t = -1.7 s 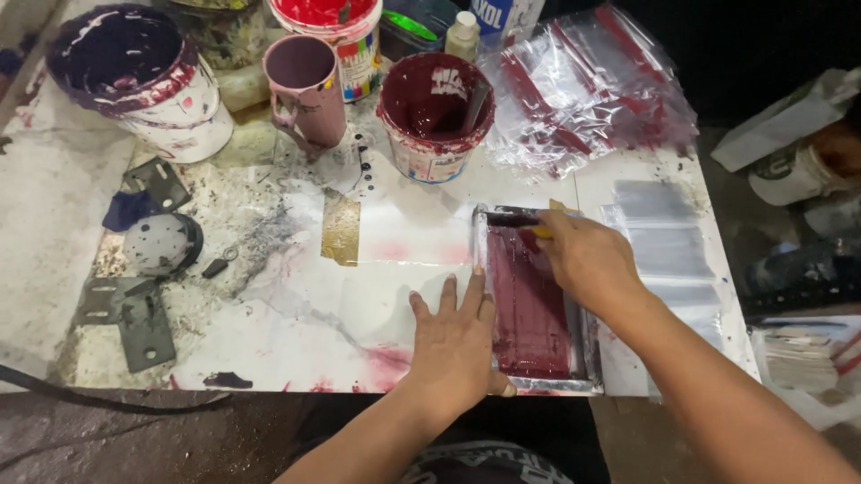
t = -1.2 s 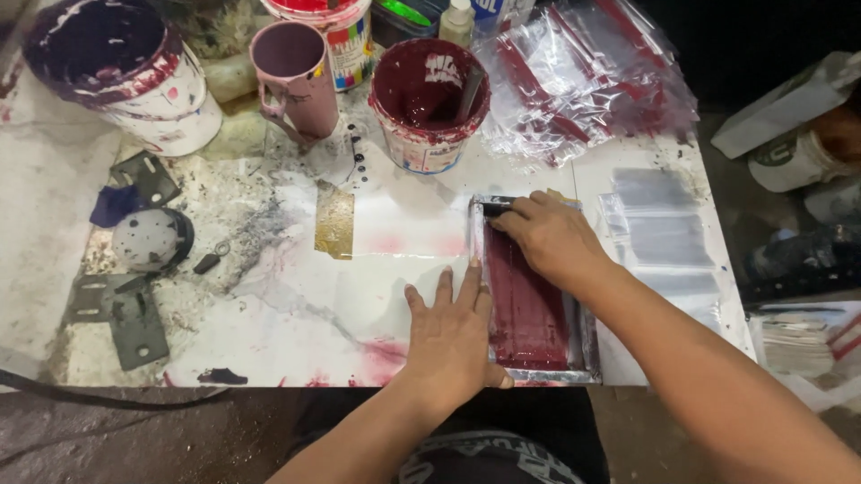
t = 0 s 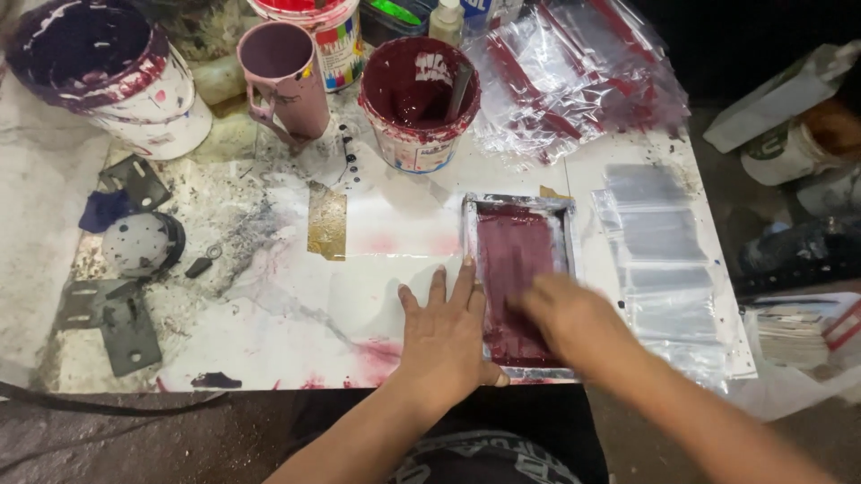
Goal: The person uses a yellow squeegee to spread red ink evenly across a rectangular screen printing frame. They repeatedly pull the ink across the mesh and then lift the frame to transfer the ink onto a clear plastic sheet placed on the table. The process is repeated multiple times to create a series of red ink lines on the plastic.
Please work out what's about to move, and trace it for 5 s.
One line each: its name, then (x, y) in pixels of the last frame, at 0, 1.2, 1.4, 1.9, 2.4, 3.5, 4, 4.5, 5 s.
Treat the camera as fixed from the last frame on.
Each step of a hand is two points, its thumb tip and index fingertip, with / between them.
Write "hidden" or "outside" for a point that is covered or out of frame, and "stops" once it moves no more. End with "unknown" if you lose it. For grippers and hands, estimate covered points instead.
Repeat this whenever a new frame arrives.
rectangular metal screen printing frame: (521, 288) (529, 292) (530, 293) (529, 289) (468, 292) (410, 303) (415, 305) (416, 306) (404, 309)
small yellow squeegee: (527, 309) (424, 391) stops
left hand: (505, 383)/(478, 289) (475, 290)/(456, 281) (490, 294)/(458, 289) (474, 295)/(459, 298) (405, 296)/(392, 307) (351, 310)/(341, 310) (356, 311)/(345, 322) (356, 315)/(343, 320) (343, 318)/(333, 326)
right hand: (533, 313)/(523, 305) (592, 281)/(596, 293) (593, 286)/(595, 293) (594, 287)/(596, 293) (588, 283)/(601, 293) (575, 344)/(573, 324) (575, 344)/(574, 322) (570, 339)/(569, 320) (559, 287)/(557, 268)

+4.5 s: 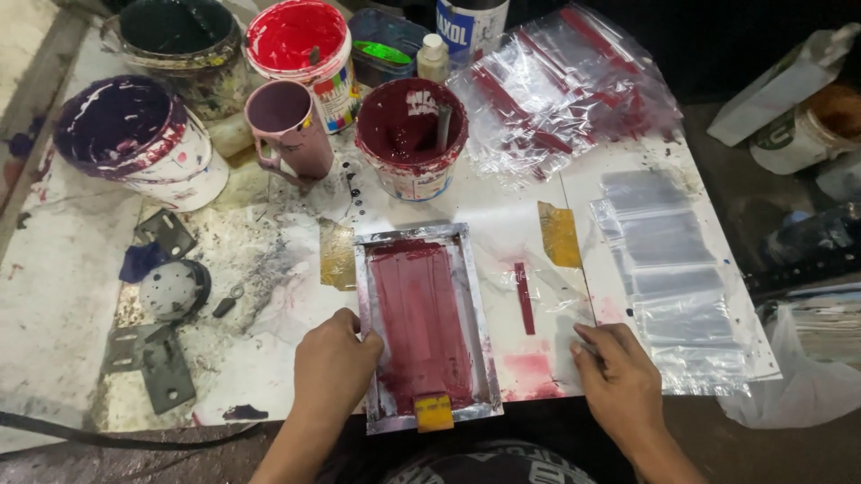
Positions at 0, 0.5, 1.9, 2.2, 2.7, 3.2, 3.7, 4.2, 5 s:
rectangular metal screen printing frame: (424, 327) (413, 330) (442, 328) (425, 333) (453, 327) (470, 314) (458, 318) (471, 319) (474, 320)
left hand: (367, 339)/(356, 345) (355, 343)/(347, 352) (383, 341)/(376, 347) (367, 347)/(358, 357) (397, 339)/(389, 347) (414, 323)/(406, 327) (401, 331)/(392, 339) (414, 328)/(406, 342) (417, 329)/(408, 342)
right hand: (578, 348)/(576, 329) (563, 297)/(560, 279) (579, 356)/(575, 334) (571, 345)/(567, 321) (558, 393)/(552, 368) (554, 407)/(546, 381) (556, 401)/(546, 375) (554, 408)/(546, 381) (557, 411)/(548, 383)

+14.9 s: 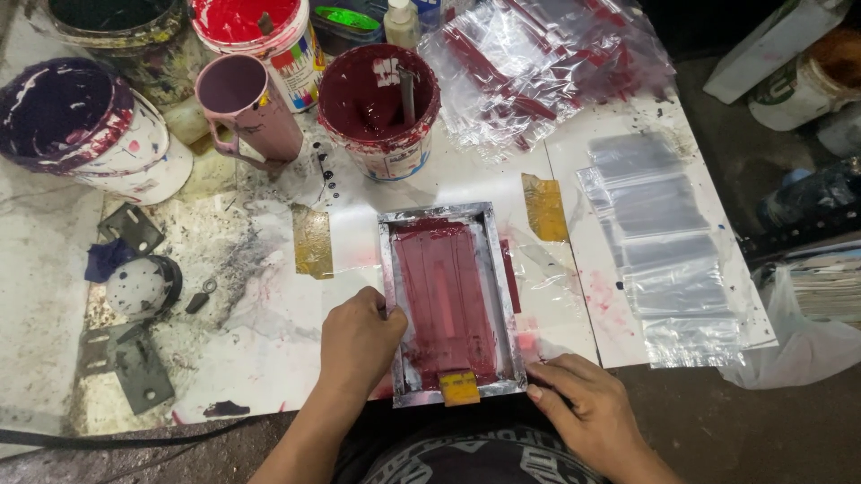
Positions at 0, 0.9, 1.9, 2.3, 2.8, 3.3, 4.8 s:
small yellow squeegee: (460, 387) (460, 387) (443, 388) (448, 268) (426, 290) (429, 241) (424, 348)
left hand: (391, 313)/(384, 323) (395, 308)/(377, 313) (428, 383)/(393, 310) (433, 400)/(393, 307) (429, 403)/(394, 318) stops
right hand: (531, 389)/(525, 364) (539, 387)/(537, 357) (451, 392)/(451, 388) (456, 273)/(465, 271) (444, 302)/(431, 284) (434, 242)/(434, 233) (450, 344)/(457, 354)

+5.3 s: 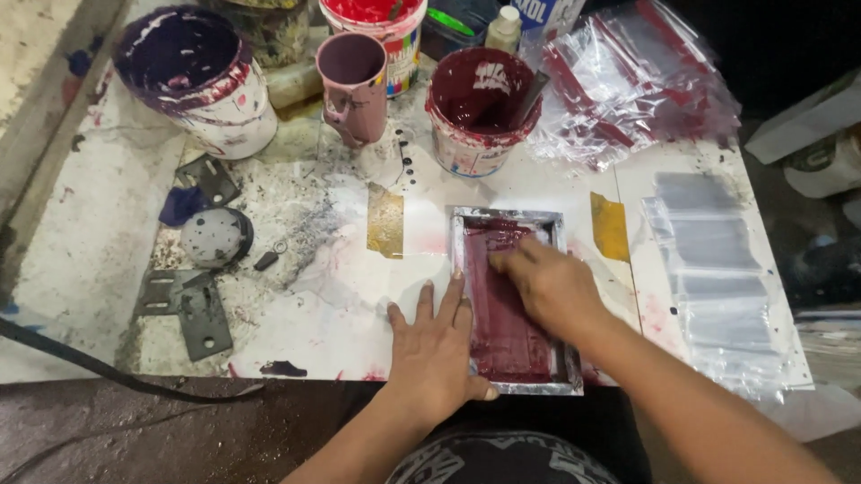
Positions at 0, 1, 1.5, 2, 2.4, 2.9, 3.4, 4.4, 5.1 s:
rectangular metal screen printing frame: (514, 298) (513, 303) (512, 303) (452, 275) (412, 298) (435, 301) (435, 299) (442, 298) (445, 301)
small yellow squeegee: (502, 262) (450, 378) stops
left hand: (497, 395)/(464, 303) (461, 308)/(442, 279) (460, 303)/(446, 316) (402, 291)/(393, 302) (363, 303)/(354, 318) (380, 309)/(366, 318) (380, 308)/(369, 314) (388, 305)/(376, 318) (390, 309)/(376, 324)
right hand: (510, 269)/(500, 258) (632, 342)/(632, 324) (626, 338)/(626, 327) (630, 338)/(625, 330) (641, 342)/(638, 329) (534, 398)/(529, 370) (526, 397)/(520, 366) stops

